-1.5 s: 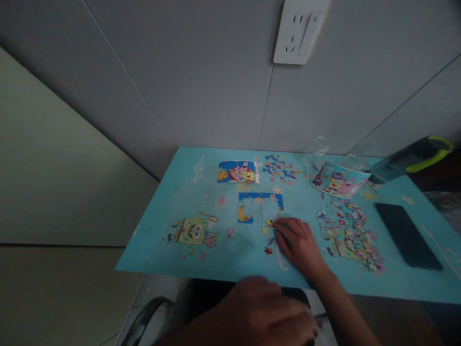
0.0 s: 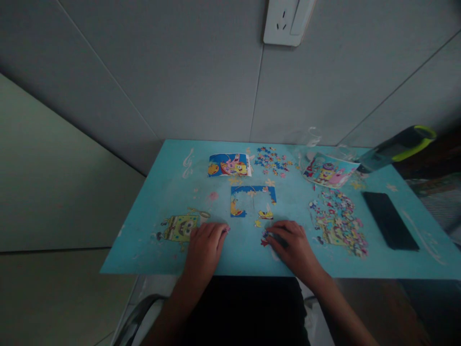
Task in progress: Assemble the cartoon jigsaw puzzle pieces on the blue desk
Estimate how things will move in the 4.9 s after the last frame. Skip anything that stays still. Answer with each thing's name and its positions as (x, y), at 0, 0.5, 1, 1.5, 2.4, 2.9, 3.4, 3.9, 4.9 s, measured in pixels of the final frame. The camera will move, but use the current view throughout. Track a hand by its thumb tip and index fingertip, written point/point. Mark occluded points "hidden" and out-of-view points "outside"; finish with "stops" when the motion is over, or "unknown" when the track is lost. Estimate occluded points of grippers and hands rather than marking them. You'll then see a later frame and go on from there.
red puzzle piece: (264, 242) (268, 243) (268, 243) (268, 243) (268, 243) (267, 242) (266, 241) (262, 223) hidden
pink puzzle piece: (228, 229) (236, 230) (244, 232) (246, 231) (246, 231) (246, 231) (246, 231) hidden hidden
left hand: (226, 233)/(228, 230) (234, 236)/(236, 231) (244, 236)/(246, 232) (246, 237)/(247, 231) (246, 236)/(247, 231) (246, 237)/(247, 233) (246, 236)/(246, 232) (246, 237)/(246, 232) (257, 231)/(260, 218)
right hand: (270, 238)/(267, 233) (278, 238)/(273, 231) (275, 237)/(271, 233) (274, 236)/(273, 233) (274, 231)/(270, 228) (272, 246)/(268, 240) (270, 244)/(266, 238) (267, 225)/(264, 224) (269, 218)/(264, 215)

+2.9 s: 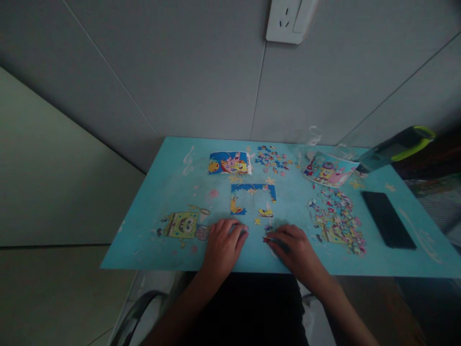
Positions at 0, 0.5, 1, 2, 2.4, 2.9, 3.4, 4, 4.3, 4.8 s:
red puzzle piece: (266, 239) (265, 238) (261, 220) hidden hidden (257, 213) stops
left hand: (245, 234)/(246, 230) (246, 233)/(246, 229) (246, 234)/(246, 229) (257, 228)/(259, 216) (257, 229)/(259, 215) (256, 229)/(260, 216) (255, 229)/(260, 218) (257, 230)/(259, 221) (258, 231)/(259, 221) (262, 235)/(259, 233)
right hand: (271, 243)/(267, 238) (269, 241)/(265, 235) (266, 222)/(263, 221) (269, 216)/(264, 212) (267, 217)/(263, 213) (277, 210)/(272, 206) (274, 212)/(269, 209) stops

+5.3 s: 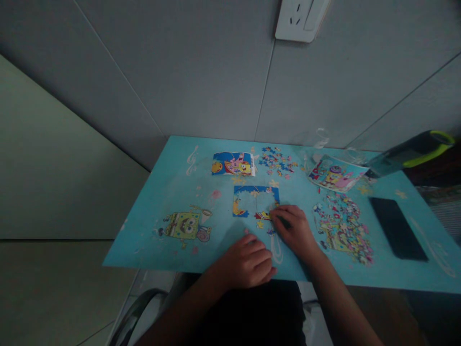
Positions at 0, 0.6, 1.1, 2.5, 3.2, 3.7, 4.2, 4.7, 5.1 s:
left hand: (274, 268)/(267, 266) (265, 239)/(265, 227) (263, 237)/(263, 222) (264, 238)/(264, 224) (227, 233)/(230, 229) (246, 238)/(249, 232) stops
right hand: (274, 218)/(270, 214) (271, 221)/(266, 215) (272, 220)/(268, 216) (273, 220)/(268, 216) (286, 213)/(279, 208) (284, 214)/(278, 209) (283, 214)/(276, 210) (280, 233)/(275, 225) (277, 237)/(274, 233)

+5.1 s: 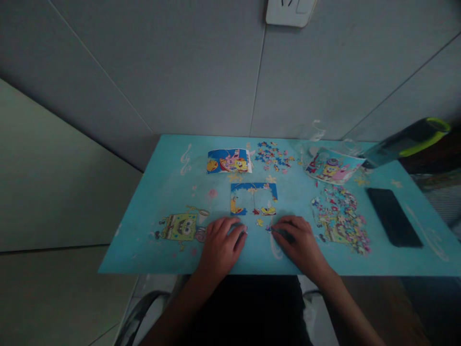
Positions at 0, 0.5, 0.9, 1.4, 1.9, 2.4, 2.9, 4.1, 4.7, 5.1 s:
yellow and blue puzzle section: (269, 210) (269, 210) (267, 211) (276, 223) (276, 223) (275, 225) (274, 228) (274, 229) (273, 227) (269, 227)
blue and purple puzzle piece: (269, 229) (260, 229) (260, 230) (261, 229) (261, 231) (263, 229) stops
left hand: (243, 234)/(246, 229) (247, 237)/(249, 230) (253, 247)/(258, 237) (255, 250)/(263, 239) (256, 250)/(264, 238) stops
right hand: (276, 233)/(273, 229) (271, 228)/(267, 223) (269, 217)/(266, 208) (280, 229)/(275, 222) (282, 227)/(277, 222) (281, 229)/(277, 224) (279, 232)/(275, 226) (277, 233)/(273, 226) stops

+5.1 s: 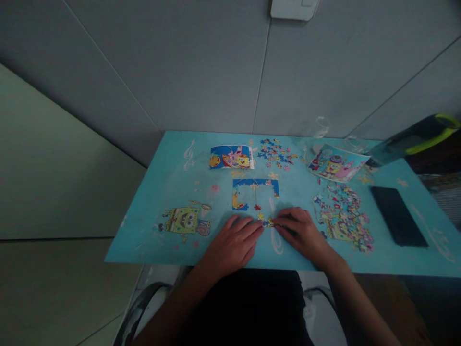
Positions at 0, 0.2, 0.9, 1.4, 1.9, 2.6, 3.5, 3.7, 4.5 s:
yellow and blue puzzle section: (271, 223) (270, 223) (272, 222) hidden hidden hidden (274, 207) stops
red puzzle piece: (257, 208) (257, 208) (257, 208) (257, 208) (257, 208) (257, 208) (256, 223) (260, 231) hidden
blue and purple puzzle piece: (265, 223) (265, 224) (265, 224) (268, 220) (270, 216) (265, 208) (264, 208) (264, 208) hidden
left hand: (257, 245)/(266, 230) (257, 245)/(266, 230) (257, 244)/(267, 230) (257, 244)/(267, 229) (254, 241)/(261, 229) (253, 240)/(260, 230) (241, 227)/(245, 220) (245, 228)/(246, 222) (248, 229)/(248, 226)
right hand: (279, 228)/(272, 223) (280, 228)/(270, 223) (281, 233)/(270, 226) (273, 245)/(264, 228) (276, 241)/(270, 221) (267, 231)/(262, 211) (265, 236)/(257, 225) (271, 241)/(262, 232) (255, 229)/(251, 227)

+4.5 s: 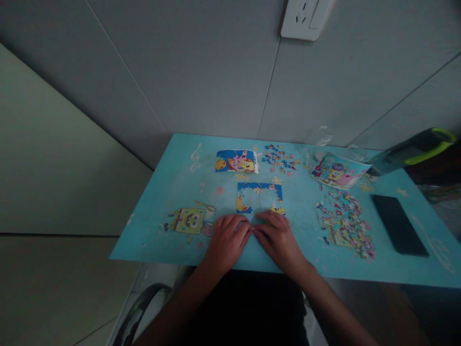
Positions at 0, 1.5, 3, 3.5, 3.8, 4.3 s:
pink puzzle piece: (251, 228) (263, 211) (262, 212) (256, 211) stops
left hand: (251, 231)/(252, 228) (257, 228)/(267, 216) (252, 225)/(255, 212) (245, 226)/(252, 214) stops
right hand: (258, 232)/(254, 229) (273, 216)/(266, 212) (272, 227)/(264, 216) (263, 223)/(256, 215) (258, 214)/(254, 209) (258, 213)/(255, 209)

